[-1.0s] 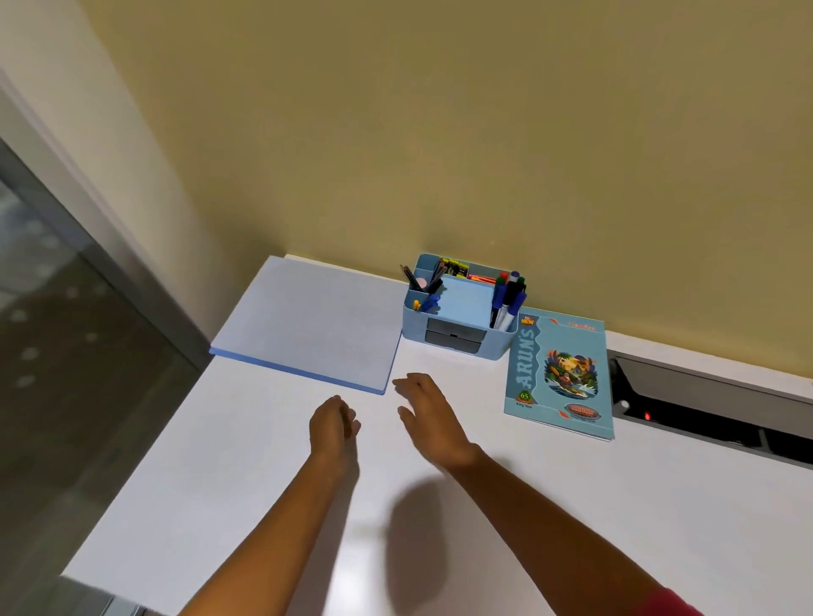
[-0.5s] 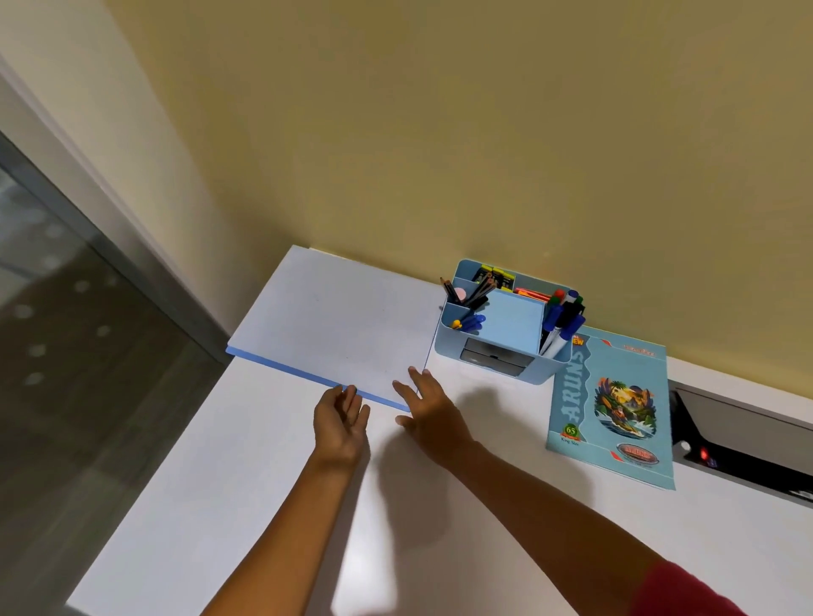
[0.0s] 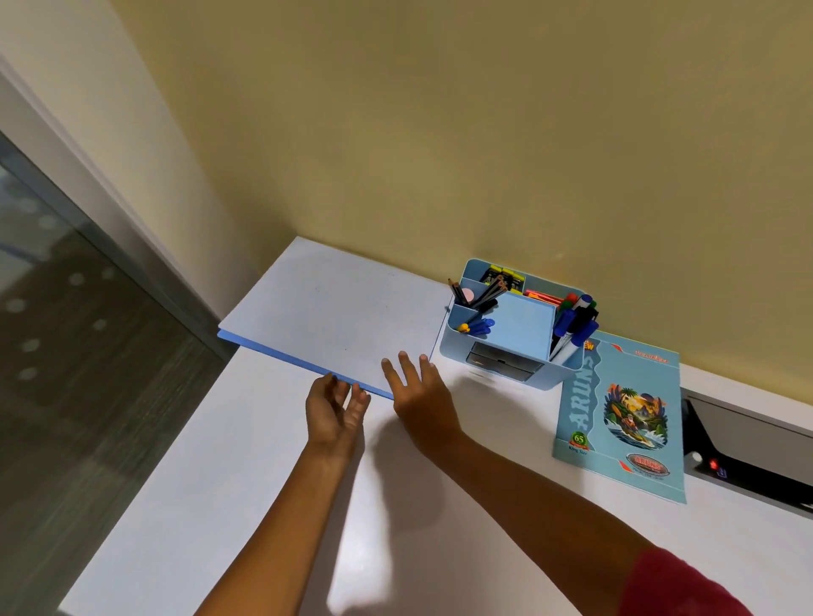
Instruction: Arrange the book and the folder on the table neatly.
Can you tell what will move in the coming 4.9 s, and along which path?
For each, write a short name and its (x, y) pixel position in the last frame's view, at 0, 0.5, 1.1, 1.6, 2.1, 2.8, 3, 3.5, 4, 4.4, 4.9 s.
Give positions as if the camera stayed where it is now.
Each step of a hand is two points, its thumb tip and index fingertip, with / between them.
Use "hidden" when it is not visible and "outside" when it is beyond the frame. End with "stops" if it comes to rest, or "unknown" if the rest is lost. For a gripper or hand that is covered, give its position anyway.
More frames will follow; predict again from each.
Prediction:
white file folder with red print and blue edge: (340, 315) (317, 294) (347, 273) (663, 276) outside outside outside outside outside outside outside
left hand: (338, 375)/(348, 370) (330, 373)/(341, 372) (360, 432)/(355, 403) (540, 460)/(531, 426) outside outside outside outside outside outside outside
right hand: (410, 399)/(395, 374) (401, 370)/(385, 338) (511, 426)/(493, 378) outside outside outside outside outside outside outside outside

